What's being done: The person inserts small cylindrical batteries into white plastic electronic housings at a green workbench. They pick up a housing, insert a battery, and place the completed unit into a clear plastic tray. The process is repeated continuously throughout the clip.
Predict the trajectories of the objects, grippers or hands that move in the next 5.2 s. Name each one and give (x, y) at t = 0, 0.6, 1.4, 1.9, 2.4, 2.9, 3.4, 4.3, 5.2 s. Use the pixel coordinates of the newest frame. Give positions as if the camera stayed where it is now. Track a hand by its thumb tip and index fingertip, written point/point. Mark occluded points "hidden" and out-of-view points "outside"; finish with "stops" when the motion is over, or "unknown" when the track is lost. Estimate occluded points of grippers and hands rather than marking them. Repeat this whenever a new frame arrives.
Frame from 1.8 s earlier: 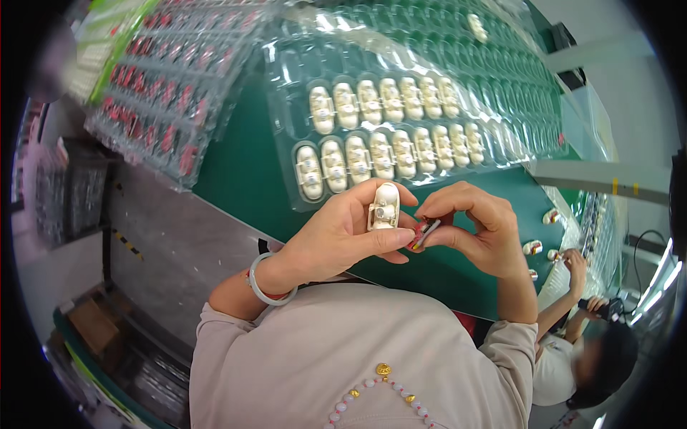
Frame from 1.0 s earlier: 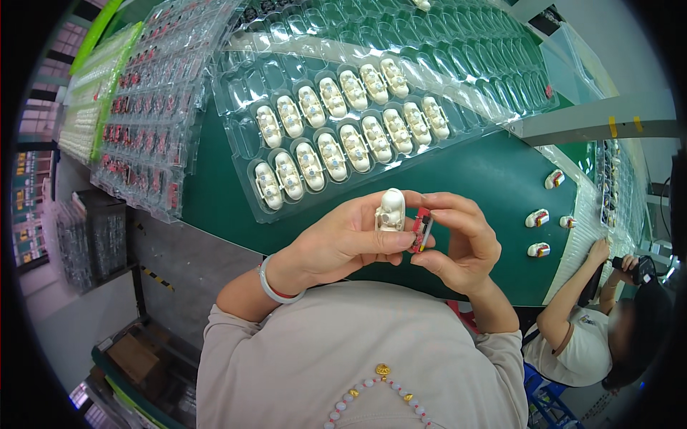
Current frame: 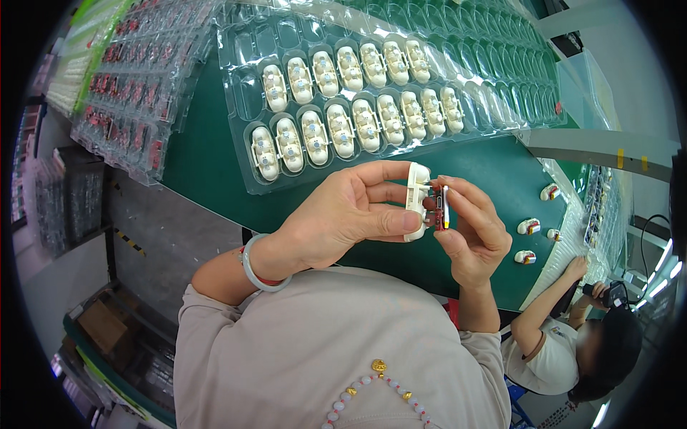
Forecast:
white plastic housing: (415, 201) (412, 192) (418, 205) (416, 204) (415, 209) (445, 201) (515, 210) hidden (518, 207)
white plastic housing: (275, 88) (275, 88) (275, 88) (275, 88) (275, 88) (275, 88) (275, 88) (214, 142) (265, 192)
red circuit board with battery: (441, 208) (429, 209) (436, 211) (431, 212) (421, 220) (453, 201) (522, 211) hidden (523, 209)
left hand: (418, 221)/(422, 174) (419, 226)/(426, 171) (416, 207)/(434, 187) (414, 207)/(429, 186) (413, 238)/(423, 195) (450, 235)/(446, 189) (260, 90)/(254, 75) (199, 145)/(199, 142) (242, 207)/(265, 167)
right hand: (427, 234)/(448, 192) (420, 227)/(435, 198) (428, 237)/(468, 195) (420, 233)/(443, 202) (405, 235)/(430, 221) (434, 223)/(460, 200) (510, 221)/(527, 209) (138, 50)/(133, 41) (406, 207)/(406, 195)

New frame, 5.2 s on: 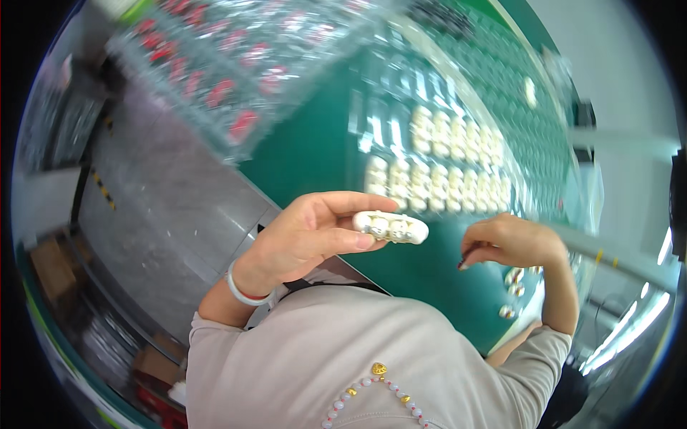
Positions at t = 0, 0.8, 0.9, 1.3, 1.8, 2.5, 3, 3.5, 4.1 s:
white plastic housing: (391, 227) (449, 255) (456, 251) (468, 262) (467, 269) (468, 270) (464, 264) (460, 265) (492, 276)
red circuit board with battery: (464, 261) (469, 271) (488, 279) (488, 274) (490, 272) (481, 272) (474, 272) (465, 274) (497, 279)
left hand: (369, 236)/(391, 203) (448, 262)/(453, 240) (454, 260)/(458, 236) (478, 262)/(473, 251) (478, 258)/(475, 253) (480, 257)/(474, 254) (473, 272)/(476, 250) (465, 285)/(471, 256) (409, 113)/(411, 104)
right hand: (469, 262)/(468, 252) (459, 281)/(478, 261) (468, 290)/(493, 265) (469, 289)/(493, 260) (477, 290)/(488, 256) (462, 289)/(481, 262) (455, 286)/(477, 269) (444, 282)/(468, 279) (482, 288)/(503, 283)

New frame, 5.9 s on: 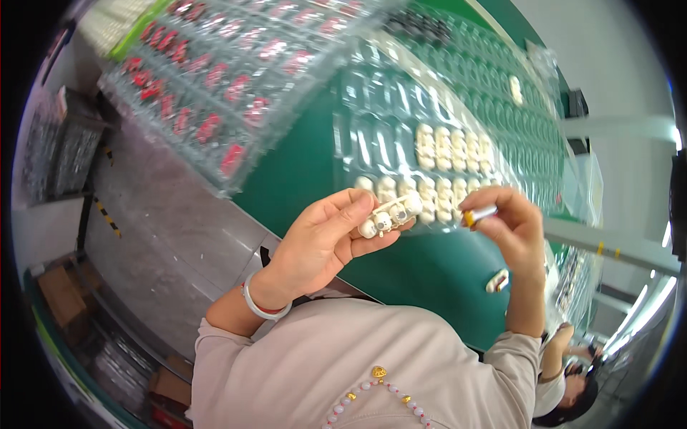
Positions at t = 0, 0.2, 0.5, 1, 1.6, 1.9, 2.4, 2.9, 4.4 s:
white plastic housing: (390, 214) (438, 252) (452, 275) (446, 269) (461, 288) (465, 279) (466, 275) stops
red circuit board with battery: (480, 214) (466, 275) (461, 295) (452, 322) (474, 296) (480, 285) (484, 286) (488, 292) (472, 282)
left hand: (375, 204)/(393, 200) (431, 244)/(440, 230) (457, 276)/(455, 256) (445, 269)/(443, 246) (459, 288)/(461, 266) (460, 282)/(466, 257) (459, 284)/(466, 253) (463, 290)/(470, 252) (465, 299)/(475, 250)
right hand: (481, 216)/(476, 201) (464, 283)/(464, 271) (467, 295)/(469, 286) (466, 303)/(477, 291) (473, 296)/(471, 286) (474, 290)/(474, 277) (466, 300)/(479, 280) (465, 306)/(490, 282) (457, 295)/(481, 277)

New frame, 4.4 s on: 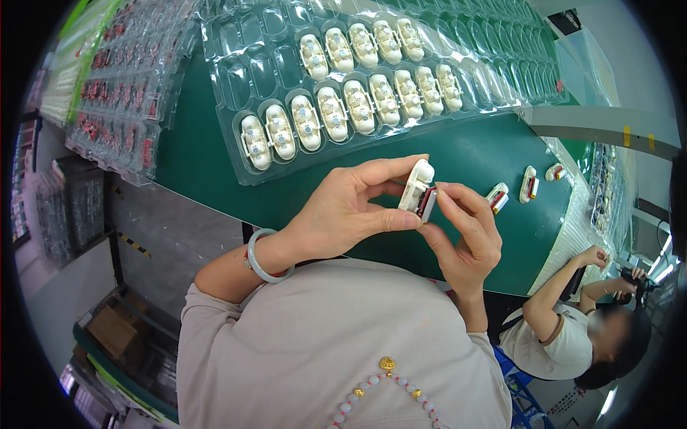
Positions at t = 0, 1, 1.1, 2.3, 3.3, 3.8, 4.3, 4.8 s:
white plastic housing: (415, 190) (439, 213) (447, 214) (535, 233) stops
white plastic housing: (410, 39) (410, 39) (410, 39) (409, 43) (220, 184) (231, 199) (337, 231) (394, 207)
red circuit board with battery: (427, 204) (428, 225) (438, 226) (539, 235) stops
red circuit board with battery: hidden hidden hidden hidden hidden (136, 55) (298, 114) (454, 202)
left hand: (415, 230)/(423, 158) (425, 255)/(438, 182) (426, 257)/(439, 182) (400, 34)/(401, 27) (204, 190)/(203, 174) (215, 214)/(208, 179) (311, 231)/(328, 205) (377, 193)/(395, 166)
right hand: (420, 225)/(439, 194) (415, 235)/(451, 214) (422, 234)/(460, 213) (552, 236)/(570, 229) (129, 28)/(142, 11) (145, 47)/(143, 39) (449, 205)/(456, 197) (445, 221)/(485, 192)

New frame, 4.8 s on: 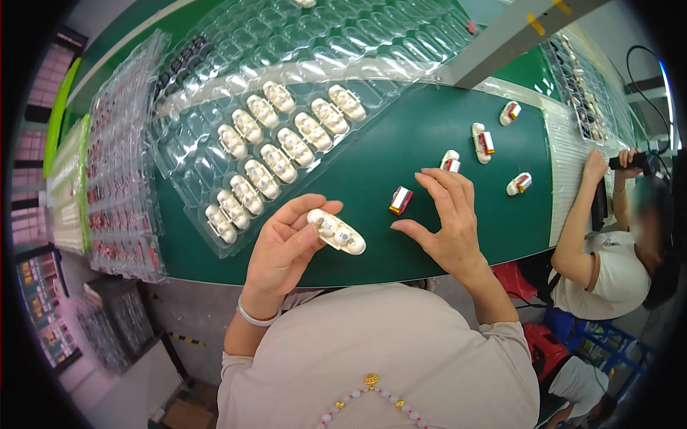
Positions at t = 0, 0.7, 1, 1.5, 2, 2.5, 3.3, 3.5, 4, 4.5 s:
white plastic housing: (336, 232) (345, 206) (347, 218) (356, 219) (354, 220) (354, 220) (359, 211) (370, 216) (395, 231) (469, 215)
red circuit board with battery: (400, 201) (390, 220) (382, 219) (382, 208) (380, 205) (369, 211) (360, 227) (371, 232) (391, 243) (474, 218)
left hand: (313, 227)/(322, 198) (326, 193)/(341, 167) (329, 194)/(353, 178) (342, 190)/(363, 181) (341, 189)/(361, 181) (342, 190)/(362, 183) (371, 237)/(352, 176) (374, 240)/(367, 183) (391, 247)/(394, 196) (389, 253)/(398, 205)
right hand: (404, 221)/(423, 176) (391, 247)/(400, 200) (385, 248)/(386, 200) (386, 235)/(383, 194) (390, 228)/(380, 189) (380, 234)/(376, 197) (365, 241)/(363, 182) (374, 245)/(373, 190) (386, 256)/(404, 188) (470, 223)/(474, 199)

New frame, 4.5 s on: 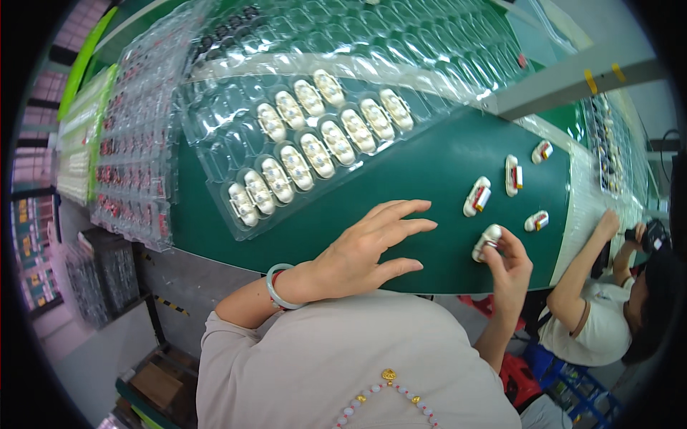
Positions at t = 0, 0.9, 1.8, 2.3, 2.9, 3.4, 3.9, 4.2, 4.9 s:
white plastic housing: (486, 242) (507, 234) stops
white plastic housing: (270, 122) (260, 112) (226, 217) (270, 224) (407, 212) (373, 181) (366, 178) (376, 180) (413, 201)
red circuit board with battery: (491, 247) (512, 237) stops
red circuit board with battery: hidden hidden (99, 162) (348, 238) (446, 223) (422, 180) (420, 188) (444, 175) (438, 194)
left hand: (411, 266)/(431, 222) (241, 116)/(234, 106) (197, 225)/(207, 200) (238, 230)/(260, 199) (403, 210)/(422, 195) (372, 182)/(383, 165) (363, 175)/(374, 163) (376, 180)/(386, 167) (408, 194)/(416, 180)
right hand: (484, 250)/(492, 228) (560, 186)/(557, 170) (104, 169)/(105, 170) (355, 224)/(348, 217) (462, 211)/(455, 198) (425, 196)/(419, 171) (424, 199)/(413, 179) (443, 198)/(451, 168) (428, 222)/(436, 183)

